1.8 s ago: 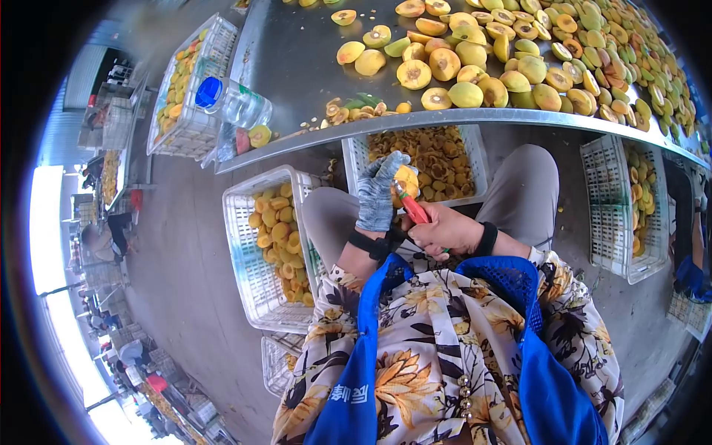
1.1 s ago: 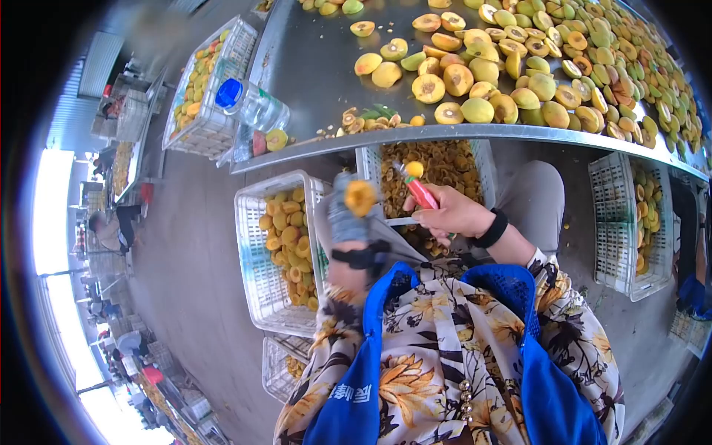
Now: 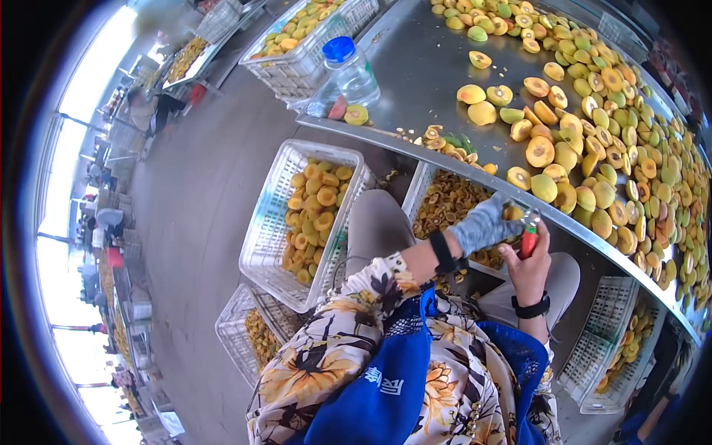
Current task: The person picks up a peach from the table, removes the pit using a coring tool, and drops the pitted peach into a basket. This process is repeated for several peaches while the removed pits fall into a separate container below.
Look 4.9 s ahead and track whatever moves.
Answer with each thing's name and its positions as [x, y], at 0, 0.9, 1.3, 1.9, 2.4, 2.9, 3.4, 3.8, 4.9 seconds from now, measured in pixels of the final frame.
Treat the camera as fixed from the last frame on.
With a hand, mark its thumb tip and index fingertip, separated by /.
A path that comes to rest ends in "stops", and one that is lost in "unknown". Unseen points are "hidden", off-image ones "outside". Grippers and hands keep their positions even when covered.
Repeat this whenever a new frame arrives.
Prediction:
red-handled coring tool: [530, 237] [477, 254] [465, 261] [452, 254] [485, 233] [439, 245] [485, 242] [488, 256] [483, 229]
yellow peach half: [513, 212] [474, 227] [473, 235] [457, 232] [431, 214] [452, 224] hidden hidden hidden
yellow peach half: [518, 178] [518, 178] [518, 178] [518, 178] [518, 178] [518, 178] [518, 178] [502, 190] [452, 225]
left hand: [519, 223]/[513, 200] [464, 207]/[475, 200] [474, 219]/[479, 212] [460, 212]/[467, 214] [418, 180]/[440, 193] [437, 196]/[456, 202] [334, 178]/[333, 173] [538, 195]/[531, 168] [441, 198]/[457, 209]
right hand: [503, 245]/[531, 224] [463, 263]/[478, 256] [456, 270]/[467, 267] [439, 274]/[436, 270] [471, 244]/[479, 236] [447, 250]/[453, 239] [483, 252]/[490, 244] [485, 264]/[493, 260] [467, 240]/[484, 225]

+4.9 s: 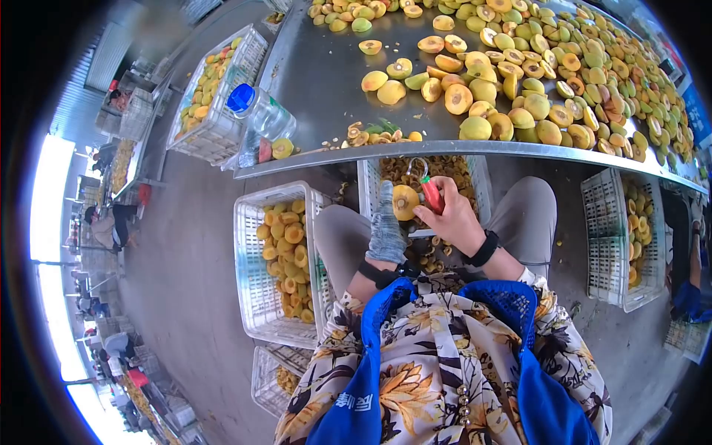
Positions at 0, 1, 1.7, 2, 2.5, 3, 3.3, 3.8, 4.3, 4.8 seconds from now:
red-handled coring tool: [429, 191] [416, 236] [404, 223] [395, 230] [392, 234] [434, 193] [424, 207] [450, 206] [433, 187] [431, 214]
yellow peach half: [404, 202] [403, 216] [390, 200] [383, 204] [388, 213] hidden hidden hidden hidden hidden
yellow peach half: [390, 92] [390, 92] [390, 92] [390, 92] [390, 92] [390, 92] [390, 92] [400, 120] [413, 162] [424, 189]
left hand: [381, 184]/[403, 186] [399, 193]/[407, 191] [375, 168]/[395, 178] [373, 172]/[387, 183] [382, 174]/[397, 195] [277, 213]/[284, 212] [360, 119]/[355, 107] [403, 97]/[394, 86] [397, 145]/[405, 139] [414, 163]/[421, 159]
right hand: [419, 208]/[429, 187] [424, 250]/[425, 239] [401, 249]/[397, 243] [392, 251]/[392, 246] [392, 260]/[384, 254] [428, 214]/[433, 210] [422, 221]/[427, 211] [444, 217]/[449, 203] [425, 200]/[438, 190] [431, 227]/[435, 215]

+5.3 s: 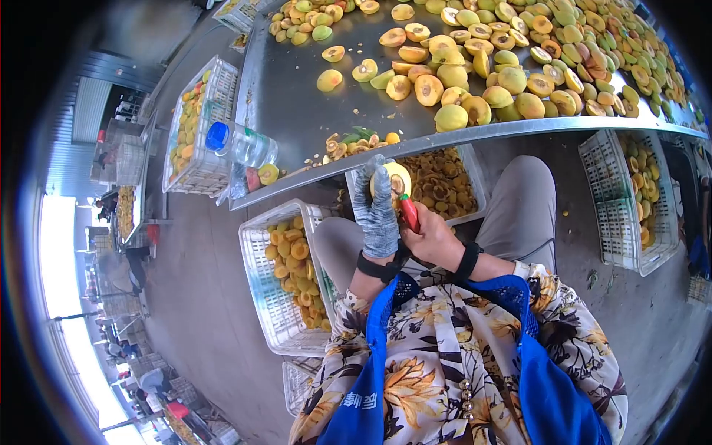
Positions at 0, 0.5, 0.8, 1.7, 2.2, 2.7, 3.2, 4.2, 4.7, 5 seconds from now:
red-handled coring tool: [409, 211] [401, 219] [393, 226] [391, 230] [392, 219] [434, 170] [425, 188] [474, 165] [432, 194] [422, 213]
yellow peach half: [393, 181] [383, 199] [377, 203] [378, 196] [383, 195] [372, 186] hidden hidden hidden hidden
large orange-yellow peach half: [428, 90] [428, 90] [428, 90] [428, 90] [428, 90] [428, 90] [428, 90] [439, 161] [393, 186] [401, 193]
left hand: [379, 174]/[378, 163] [371, 178]/[383, 173] [361, 184]/[367, 176] [369, 184]/[367, 175] [372, 177]/[375, 173] [346, 168]/[366, 169] [307, 177]/[299, 166] [429, 160]/[424, 150] [361, 173]/[378, 163] [373, 182]/[380, 168]
right hand: [404, 230]/[406, 217] [403, 235]/[401, 221] [396, 245]/[394, 240] [387, 258]/[384, 250] [388, 243]/[386, 239] [425, 192]/[420, 191] [423, 203]/[426, 198] [452, 178]/[463, 148] [426, 210]/[435, 186] [421, 227]/[428, 212]

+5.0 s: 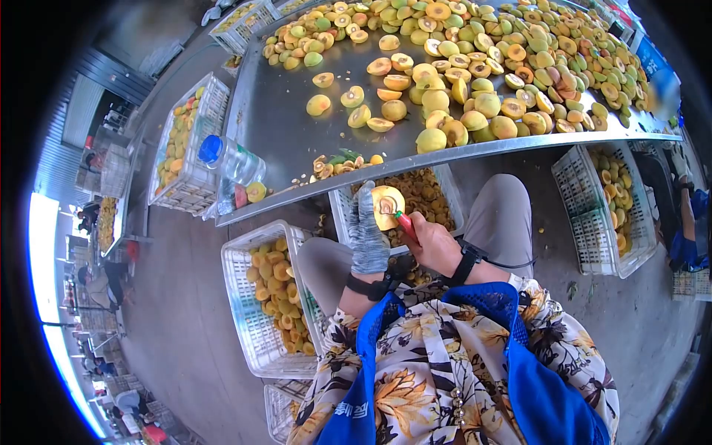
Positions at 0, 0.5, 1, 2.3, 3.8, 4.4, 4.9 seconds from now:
red-handled coring tool: [406, 225] [408, 238] [393, 234] [403, 221] [404, 184] [386, 234] [384, 240]
large orange-yellow peach half: [386, 207] [390, 221] [382, 209] hidden hidden hidden hidden
yellow peach half: [379, 125] [379, 125] [379, 125] [379, 125] [374, 205] [364, 215] [372, 224]
left hand: [362, 195]/[367, 184] [383, 202]/[391, 199] [369, 193]/[373, 190] [304, 171]/[299, 166] [349, 192]/[362, 178] [334, 199]/[359, 193] [351, 194]/[374, 201]
right hand: [405, 238]/[412, 224] [412, 254]/[410, 243] [397, 257]/[393, 251] [403, 235]/[412, 226] [391, 198]/[390, 195] [384, 249]/[391, 238] [383, 268]/[382, 264]

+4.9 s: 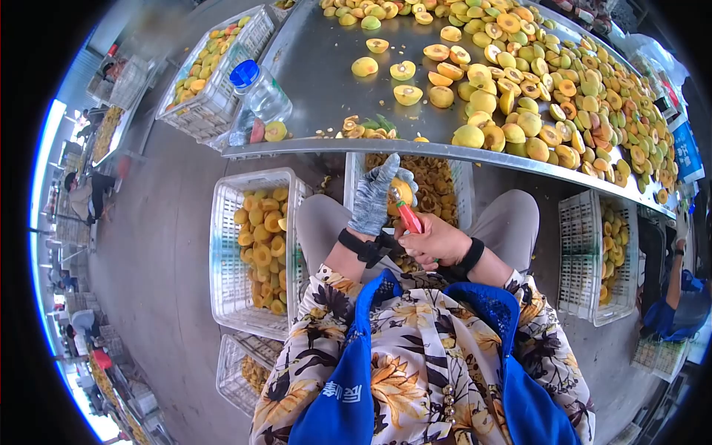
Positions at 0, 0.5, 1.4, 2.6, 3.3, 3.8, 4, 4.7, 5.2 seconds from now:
red-handled coring tool: [408, 216] [429, 190] [417, 187] [435, 169] [421, 215] [412, 217] [418, 215] [417, 207] [412, 218]
yellow peach half: [400, 196] [368, 181] hidden hidden hidden hidden hidden hidden hidden
greenish peach half: [407, 95] [407, 95] [407, 95] [397, 182] [416, 187] [402, 194] [407, 189] [402, 182] [408, 193]
left hand: [390, 159]/[409, 174] [336, 149]/[372, 153] [282, 180]/[273, 175] [380, 157]/[401, 162] [404, 171]/[406, 162] [399, 170]/[406, 169] [412, 168]/[422, 172] [383, 157]/[395, 155] [403, 169]/[411, 169]
right hand: [400, 244]/[398, 239] [415, 204]/[416, 200] [413, 197]/[419, 188] [423, 180]/[434, 165] [419, 226]/[426, 217] [413, 233]/[413, 222] [414, 230]/[414, 218] [410, 219]/[420, 210] [414, 232]/[417, 222]

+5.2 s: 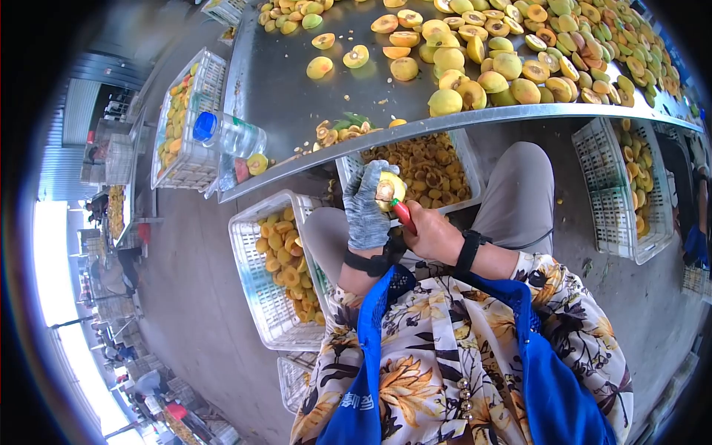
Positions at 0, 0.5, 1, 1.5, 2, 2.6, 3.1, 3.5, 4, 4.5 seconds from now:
red-handled coring tool: [403, 214] [401, 225] [387, 217] [411, 186] [440, 198] [427, 194] [414, 209] [410, 208] [403, 209] [410, 205]
greenish peach half: [389, 190] [387, 204] [374, 190] hidden hidden hidden hidden hidden hidden hidden
orange-yellow peach half: [404, 69] [404, 69] [404, 69] [404, 69] [400, 111] [391, 192] [390, 212] [393, 215] [399, 225] [397, 224]
left hand: [373, 170]/[383, 165] [376, 175]/[386, 174] [357, 168]/[370, 166] [253, 217]/[246, 216] [417, 79]/[412, 56] [385, 183]/[389, 169] [385, 196]/[393, 184] [382, 187]/[398, 189] [378, 186]/[404, 190] [380, 193]/[404, 200]
right hand: [409, 227]/[410, 216] [402, 243]/[400, 235] [390, 246]/[381, 239] [414, 200]/[421, 192] [443, 207]/[450, 198] [429, 209]/[417, 220] [407, 228]/[410, 231] [401, 231]/[403, 228] [402, 220]/[401, 199] [401, 225]/[402, 202]

